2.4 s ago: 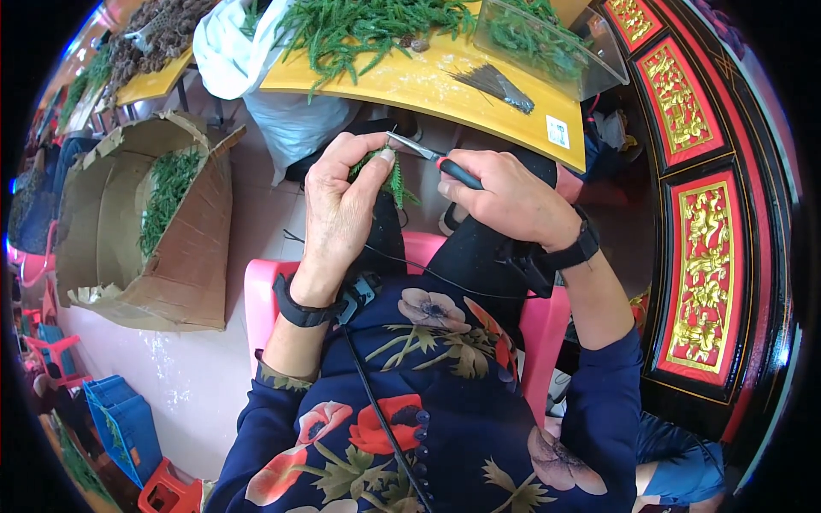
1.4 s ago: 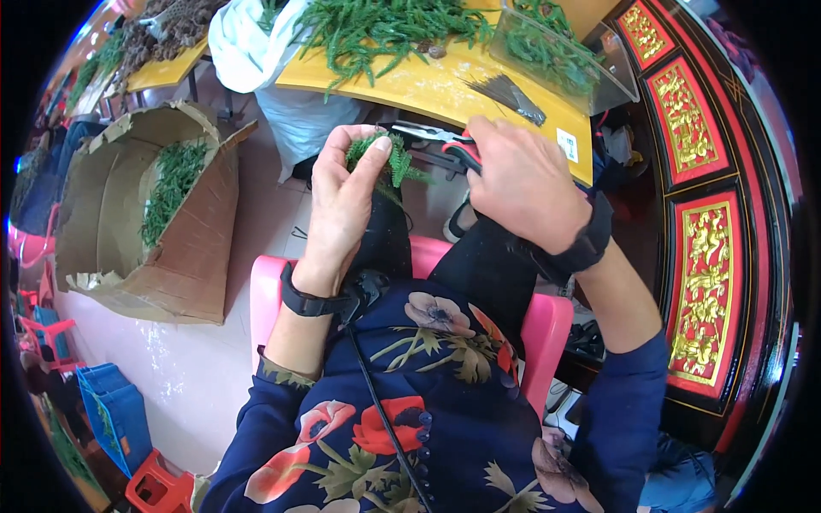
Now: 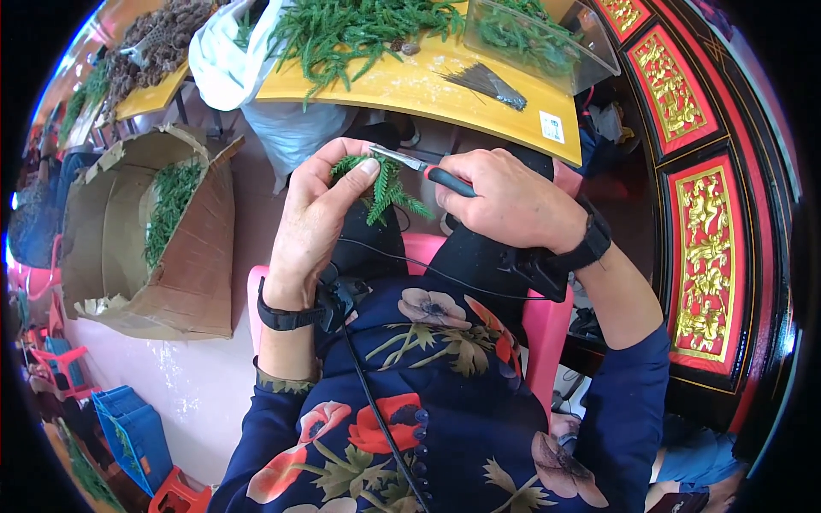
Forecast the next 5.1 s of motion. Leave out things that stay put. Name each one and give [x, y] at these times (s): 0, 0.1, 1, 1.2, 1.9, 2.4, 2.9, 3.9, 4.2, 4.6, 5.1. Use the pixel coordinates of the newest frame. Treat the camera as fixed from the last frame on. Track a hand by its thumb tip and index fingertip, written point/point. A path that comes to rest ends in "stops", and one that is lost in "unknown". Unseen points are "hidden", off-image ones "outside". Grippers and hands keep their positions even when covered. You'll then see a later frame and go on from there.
red and black pliers: [427, 171] [428, 170] [511, 62] [526, 78] [555, 117] [546, 101] stops
wired green sprig ornament: [382, 183] [383, 184] [450, 46] [563, 9] hidden hidden hidden hidden hidden hidden hidden
small brown pine cone: [410, 47] [410, 47] [410, 47] [410, 47] [410, 47] [410, 47] [410, 59] [407, 94] [428, 109] [432, 146] [360, 171]
thin dark wire: hidden hidden hidden hidden hidden hidden hidden hidden [477, 122] [444, 172] [380, 179]
left hand: [376, 165]/[381, 156] [377, 164]/[382, 157] [347, 150]/[344, 132] [341, 146]/[343, 132] [333, 150]/[335, 141] [371, 109]/[370, 102] [405, 63]/[405, 53] [389, 102]/[401, 94] [407, 117]/[421, 106] [417, 160]/[429, 131] [356, 189]/[362, 153]
right hand: [446, 196]/[452, 190] [446, 197]/[453, 190] [510, 86]/[516, 94] [576, 32]/[581, 38] [547, 128]/[565, 121] [490, 99]/[497, 92] [466, 100]/[471, 96] [494, 78]/[484, 78] [485, 133]/[474, 124] [457, 179]/[462, 167] [395, 187]/[402, 166]

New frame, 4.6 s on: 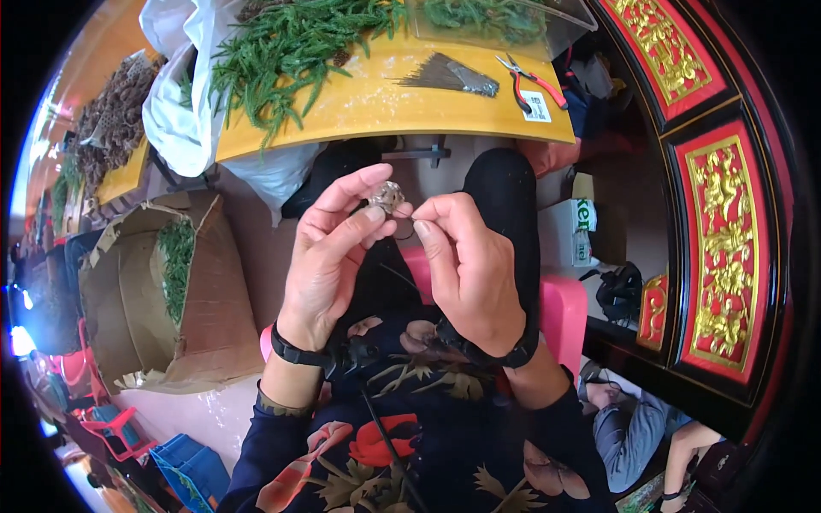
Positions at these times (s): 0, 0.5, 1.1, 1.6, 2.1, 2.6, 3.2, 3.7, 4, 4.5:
small brown pine cone: [386, 198] [317, 252] [244, 265] [244, 265] [250, 269] [255, 272] [270, 289] [265, 287] [269, 280] [269, 282]
thin dark wire: [410, 218] [342, 250] [268, 268] [264, 269] [267, 274] [273, 270] [288, 276] [290, 264] [292, 259] [287, 266]
left hand: [378, 211]/[385, 169] [321, 263]/[317, 221] [246, 268]/[244, 245] [239, 267]/[243, 249] [238, 269]/[246, 252] [239, 269]/[251, 252] [253, 276]/[272, 266] [251, 274]/[266, 267] [255, 268]/[268, 260] [258, 269]/[271, 260]
right hand: [427, 222]/[429, 208] [360, 252]/[358, 234] [281, 265]/[282, 260] [275, 270]/[275, 266] [279, 276]/[280, 272] [285, 263]/[284, 260] [300, 261]/[297, 260] [317, 254]/[314, 245] [311, 264]/[306, 259] [303, 256]/[297, 248]

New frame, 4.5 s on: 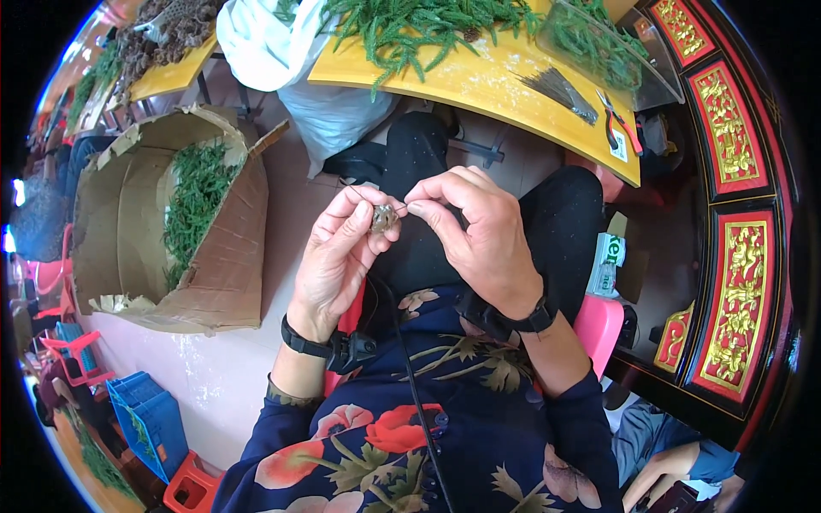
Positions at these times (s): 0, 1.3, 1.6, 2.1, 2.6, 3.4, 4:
small brown pine cone: [384, 218] [394, 219] [398, 219] [401, 221] [405, 221] [390, 220] [411, 231]
thin dark wire: [402, 208] [405, 207] [411, 207] [413, 210] [412, 207] [412, 203] [417, 194]
left hand: [361, 202]/[380, 197] [373, 211]/[404, 187] [377, 211]/[407, 183] [386, 216]/[413, 186] [387, 217]/[414, 192] [377, 214]/[385, 176] [402, 221]/[386, 178]
right hand: [425, 203]/[425, 193] [426, 208]/[429, 200] [430, 207]/[432, 202] [433, 208]/[436, 207] [428, 206]/[431, 200] [449, 200]/[437, 201] [420, 211]/[411, 208]

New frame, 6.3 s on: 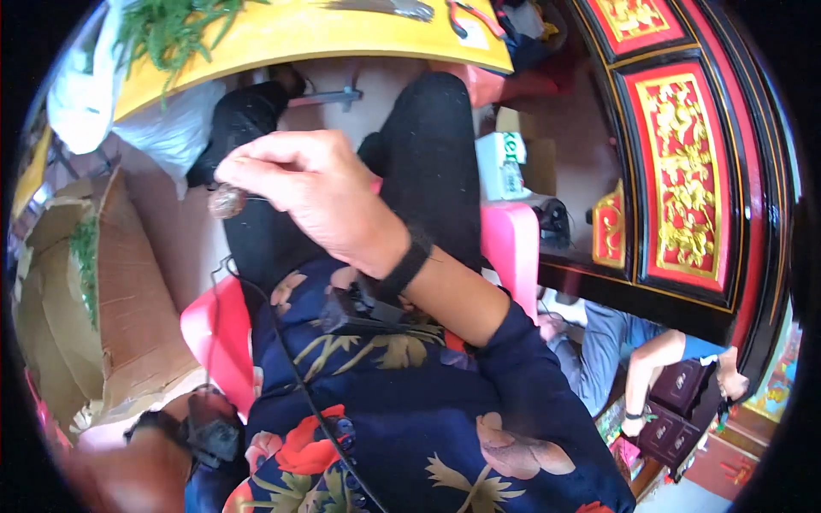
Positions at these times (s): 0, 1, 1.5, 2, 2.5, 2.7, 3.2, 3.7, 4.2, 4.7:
small brown pine cone: [226, 201] [217, 202] [218, 203] [226, 194] [229, 187] [232, 187] [215, 202] [208, 189] [204, 175] [218, 170]
thin dark wire: [253, 198] [226, 149] [224, 189] [232, 177] [235, 180] [236, 181] [240, 184] [218, 162] [199, 143] [226, 127]
right hand: [229, 174]/[221, 172] [243, 175]/[227, 166] [243, 180]/[217, 173] [249, 179]/[229, 166] [262, 167]/[263, 154] [266, 157]/[262, 147] [252, 165]/[216, 164] [236, 163]/[231, 152] [246, 140]/[227, 153] [248, 138]/[237, 143]

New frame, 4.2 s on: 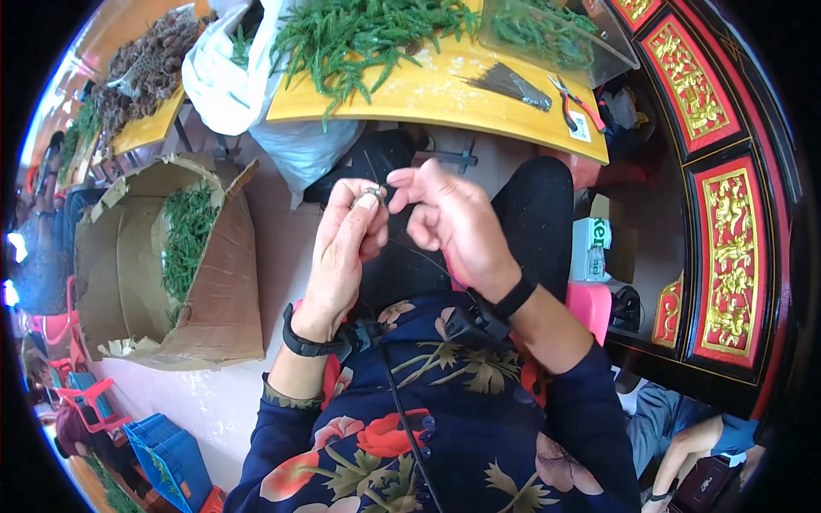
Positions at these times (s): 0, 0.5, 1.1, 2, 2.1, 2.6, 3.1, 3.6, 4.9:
small brown pine cone: [372, 196] [383, 197] [443, 179] [436, 229] [418, 224] [323, 218] [335, 217] [328, 224] hidden
thin dark wire: [373, 171] [397, 166] hidden hidden hidden hidden hidden hidden hidden
green fir sprig: hidden hidden hidden [276, 121] [296, 143] [294, 169] [298, 183] [305, 188] [307, 194]
left hand: [370, 197]/[378, 198] [395, 195]/[394, 192] [396, 136]/[384, 125] [264, 124]/[261, 105] [263, 149]/[263, 129] [276, 182]/[285, 176] [283, 183]/[296, 175] [299, 180]/[301, 180] [298, 185]/[302, 186]
right hand: [414, 181]/[392, 186] [415, 181]/[401, 181] [470, 171]/[459, 166] [455, 211]/[447, 207] [440, 202]/[430, 198] [341, 196]/[336, 192] [344, 196]/[341, 195] [342, 211]/[340, 196] [348, 194]/[356, 193]

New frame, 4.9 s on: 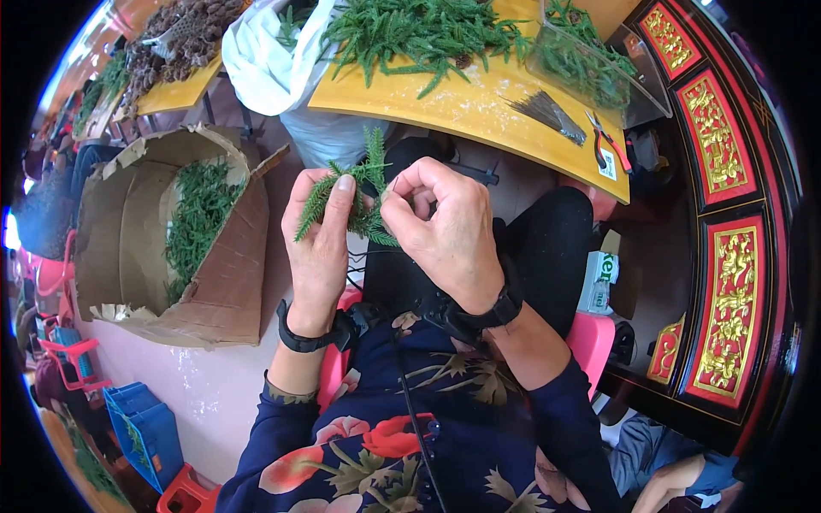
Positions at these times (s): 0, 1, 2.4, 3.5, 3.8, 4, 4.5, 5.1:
small brown pine cone: hidden [366, 211] [395, 242] [374, 266] [369, 266] [369, 269] [372, 266] [391, 251]
green fir sprig: [354, 190] [344, 187] [378, 227] [376, 255] [371, 252] [371, 256] [373, 257] [374, 234]
left hand: [347, 179]/[350, 181] [334, 182]/[345, 183] [390, 220]/[392, 214] [384, 230]/[397, 229] [377, 234]/[392, 230] [378, 236]/[394, 231] [383, 234]/[397, 232] [397, 228]/[396, 221]
right hand: [395, 197]/[402, 198] [376, 225]/[380, 197] [400, 215]/[401, 207] [410, 227]/[395, 210] [409, 221]/[393, 209] [413, 223]/[393, 210] [415, 234]/[401, 221] [417, 211]/[418, 199]

